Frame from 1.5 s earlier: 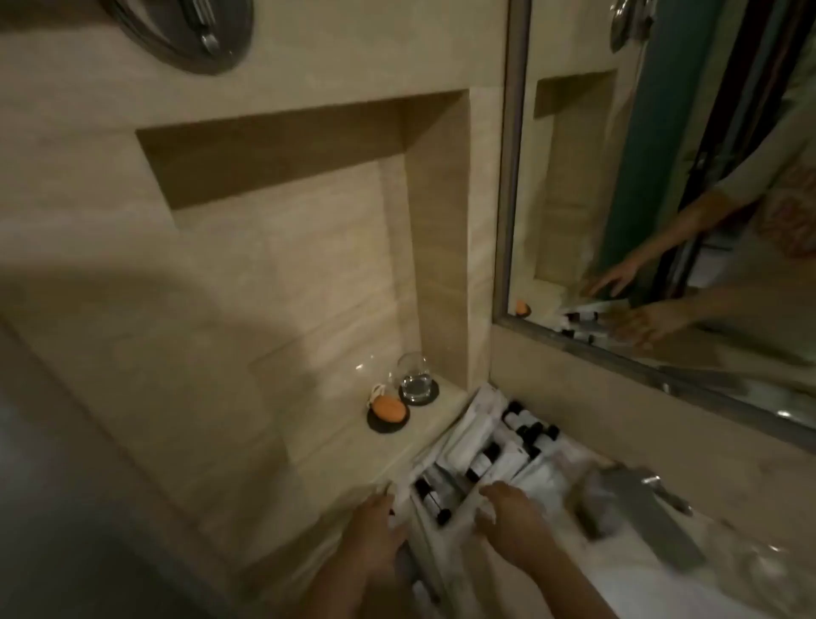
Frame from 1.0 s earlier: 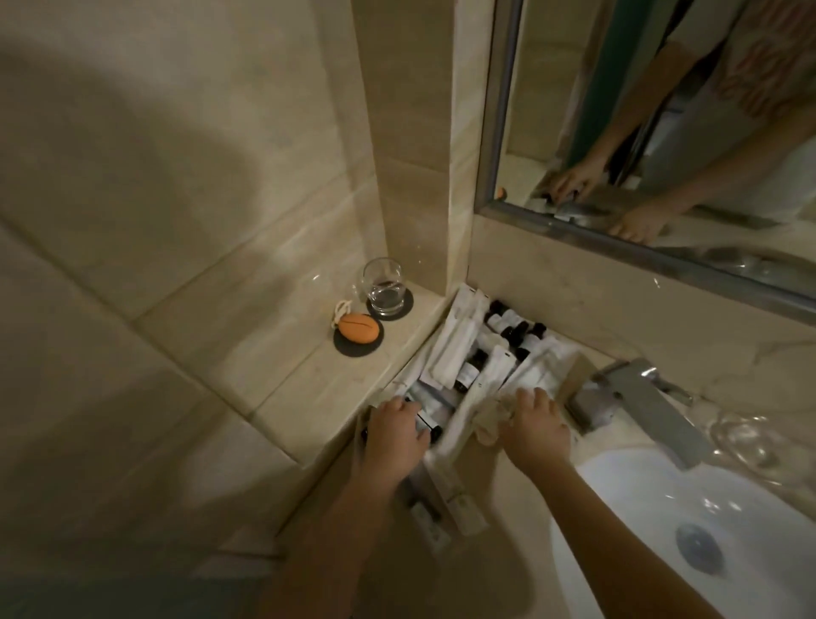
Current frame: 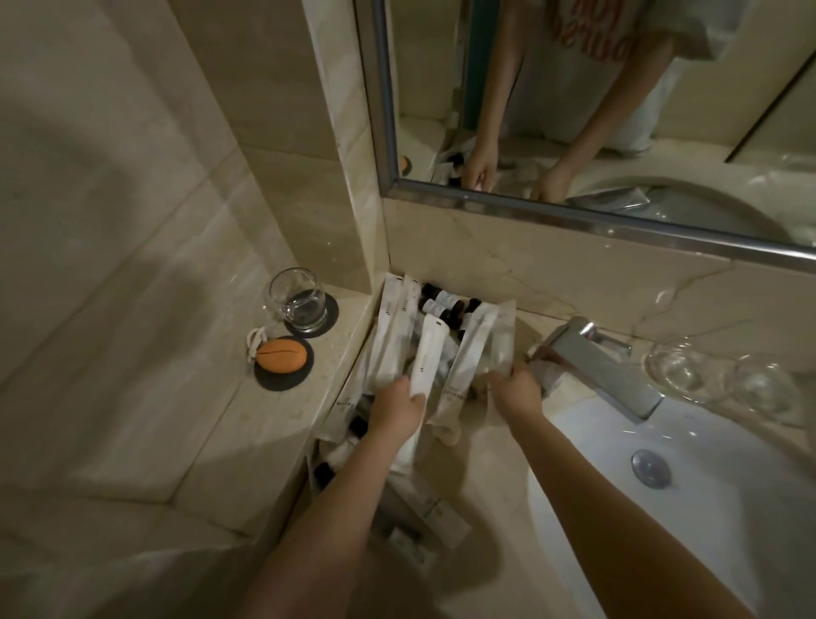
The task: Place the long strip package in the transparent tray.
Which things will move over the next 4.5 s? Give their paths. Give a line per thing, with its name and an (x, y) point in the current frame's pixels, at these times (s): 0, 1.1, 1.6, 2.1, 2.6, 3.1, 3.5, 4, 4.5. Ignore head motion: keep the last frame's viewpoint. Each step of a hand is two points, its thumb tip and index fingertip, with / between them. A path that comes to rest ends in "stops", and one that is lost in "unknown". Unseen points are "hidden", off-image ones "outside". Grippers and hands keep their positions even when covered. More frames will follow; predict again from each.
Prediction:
long white sealed packet: (501, 359) outside outside outside outside outside stops
long white sealed packet: (421, 383) (740, 528) outside outside outside outside outside outside outside
left hand: (420, 391)/(414, 391) (747, 573)/(734, 566) outside outside outside outside outside outside outside
right hand: (493, 372)/(500, 366) outside outside outside outside outside outside outside outside

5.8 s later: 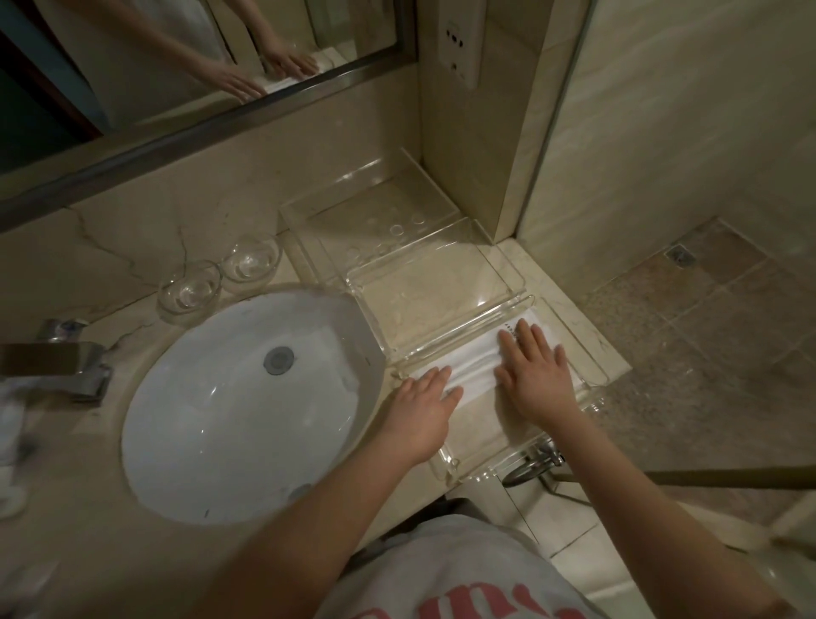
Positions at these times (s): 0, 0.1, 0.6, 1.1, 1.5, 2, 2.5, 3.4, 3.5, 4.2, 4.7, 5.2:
long white sealed packet: hidden hidden outside outside outside outside outside (91, 392) (140, 373) (296, 303) (383, 336) (381, 326)
long white sealed packet: (8, 434) (8, 434) (8, 434) (8, 434) (8, 434) outside outside (222, 401) (253, 390) (404, 340) (461, 272) (483, 301)
left hand: (436, 407)/(459, 375) (445, 407)/(458, 376) (280, 403)/(272, 383) (33, 542)/(28, 528) outside outside outside (108, 446)/(120, 440) (155, 431)/(158, 420) (297, 330)/(312, 345) (372, 368)/(380, 379) (368, 358)/(385, 356)
right hand: (497, 363)/(505, 326) (495, 363)/(505, 326) (334, 396)/(339, 371) (103, 485)/(102, 455) outside outside/(9, 421) outside/(6, 418) (200, 414)/(206, 419) (239, 407)/(241, 413) (406, 350)/(403, 341) (421, 283)/(430, 292) (458, 283)/(456, 291)

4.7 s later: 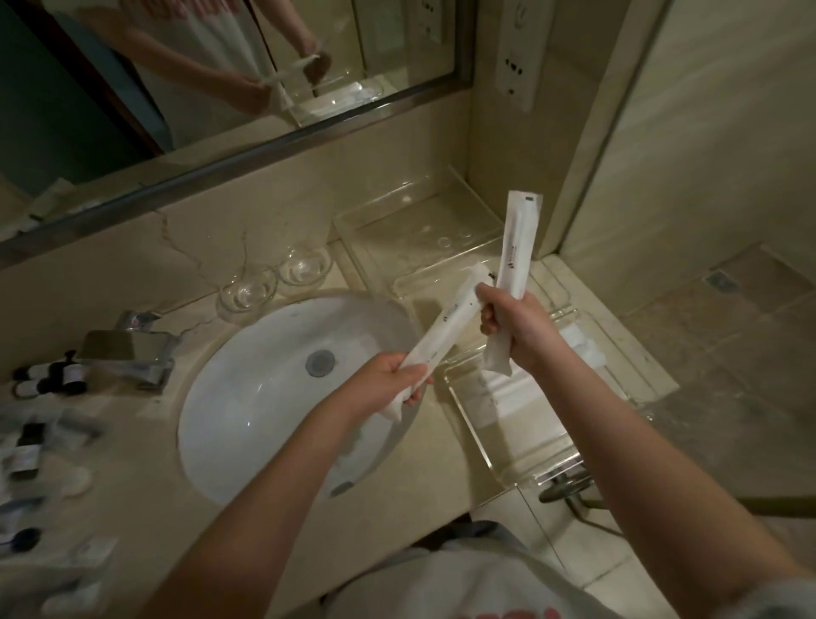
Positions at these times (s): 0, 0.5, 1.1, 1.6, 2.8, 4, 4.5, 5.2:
long white sealed packet: (439, 338) (436, 328) (489, 335) (456, 343) (534, 406) stops
long white sealed packet: (513, 281) (533, 311) (598, 322) (572, 321) (593, 351) (521, 327) (512, 330) (559, 345)
left hand: (426, 368)/(433, 378) (421, 359)/(437, 358) (435, 341)/(433, 334) (461, 329)/(465, 335) (509, 419)/(505, 399) (446, 359)/(460, 339) (448, 346)/(446, 342) (503, 298)/(501, 279)
right hand: (475, 290)/(484, 299) (510, 291)/(506, 299) (550, 314)/(554, 330) (528, 322)/(528, 322) (592, 378)/(600, 359) (548, 292)/(544, 298) (545, 307)/(542, 305) (529, 330)/(532, 336)

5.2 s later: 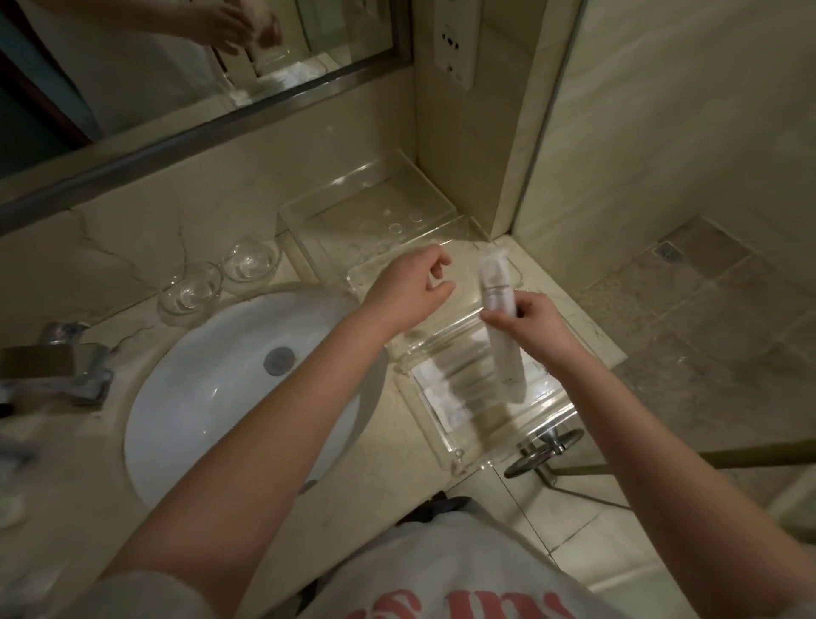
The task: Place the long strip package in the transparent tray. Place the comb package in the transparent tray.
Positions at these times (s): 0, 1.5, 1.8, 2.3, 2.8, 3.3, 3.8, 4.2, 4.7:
long white sealed packet: (502, 327) (517, 411) (517, 411) (508, 413) stops
left hand: (451, 282)/(448, 263) (472, 400)/(479, 373) (471, 402)/(480, 377) (446, 384)/(448, 363) (276, 387)/(268, 362) (0, 588)/outside outside outside outside
right hand: (479, 313)/(482, 318) (543, 392)/(530, 388) (546, 397)/(524, 393) (554, 366)/(542, 350) (364, 375)/(350, 351) (113, 510)/(96, 487) (3, 601)/outside (1, 569)/(15, 552) (14, 486)/(6, 500)

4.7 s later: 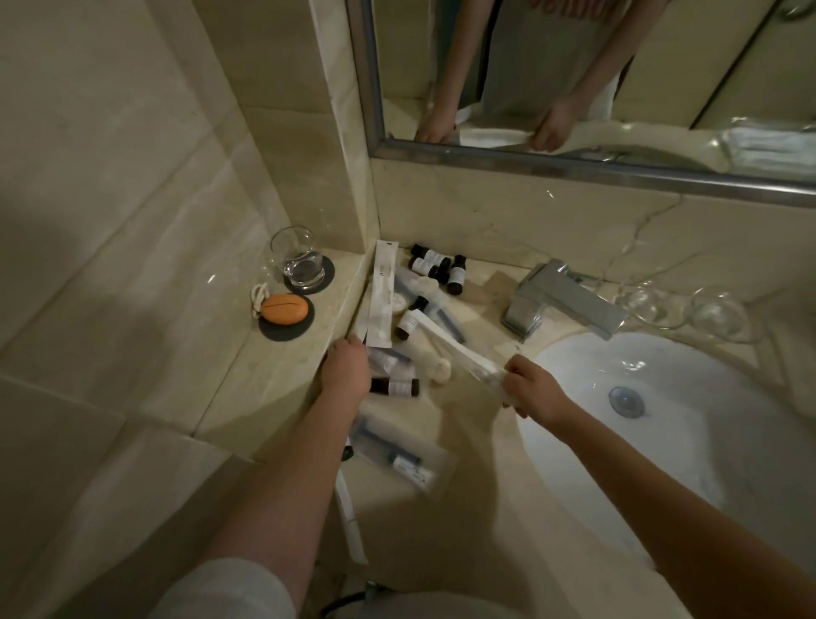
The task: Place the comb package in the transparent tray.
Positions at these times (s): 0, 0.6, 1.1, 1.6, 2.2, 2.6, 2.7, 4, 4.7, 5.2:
flat white comb packet: (462, 355) (438, 337) (558, 348) (763, 435) outside outside outside outside stops
flat white comb packet: (361, 322) (356, 308) (473, 298) (715, 326) outside outside outside outside outside outside
left hand: (353, 362)/(351, 339) (346, 344)/(335, 324) (476, 348)/(468, 329) (747, 380)/(724, 373) outside outside outside outside outside outside
right hand: (506, 377)/(502, 384) (455, 380)/(461, 377) (587, 415)/(604, 414) outside outside outside outside outside outside outside

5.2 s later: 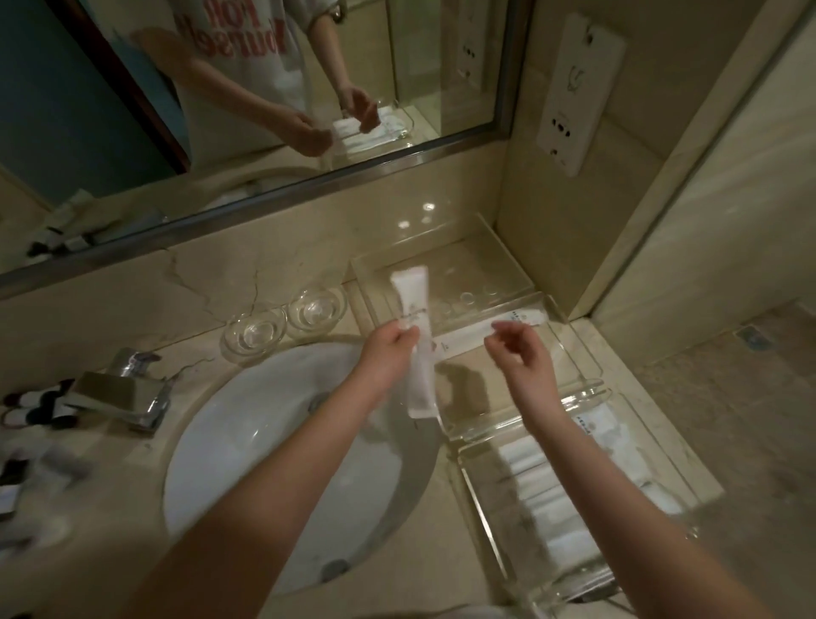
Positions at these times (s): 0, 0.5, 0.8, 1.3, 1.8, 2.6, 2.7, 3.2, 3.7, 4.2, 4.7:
flat white comb packet: (417, 342) (504, 338) (505, 355) (490, 354) (486, 355) (498, 351) (498, 351) (498, 351) hidden hidden hidden
left hand: (413, 327)/(423, 335) (463, 372)/(457, 358) (464, 370)/(463, 350) (435, 399)/(446, 382) (443, 364)/(457, 340) (339, 396)/(337, 370) (299, 420)/(297, 392) (44, 600)/(38, 585) outside outside outside
right hand: (485, 340)/(489, 327) (555, 303)/(558, 309) (557, 339)/(571, 320) (517, 364)/(518, 330) (505, 350)/(517, 317) (410, 403)/(406, 375) (375, 421)/(371, 396) (129, 559)/(135, 535) outside outside outside

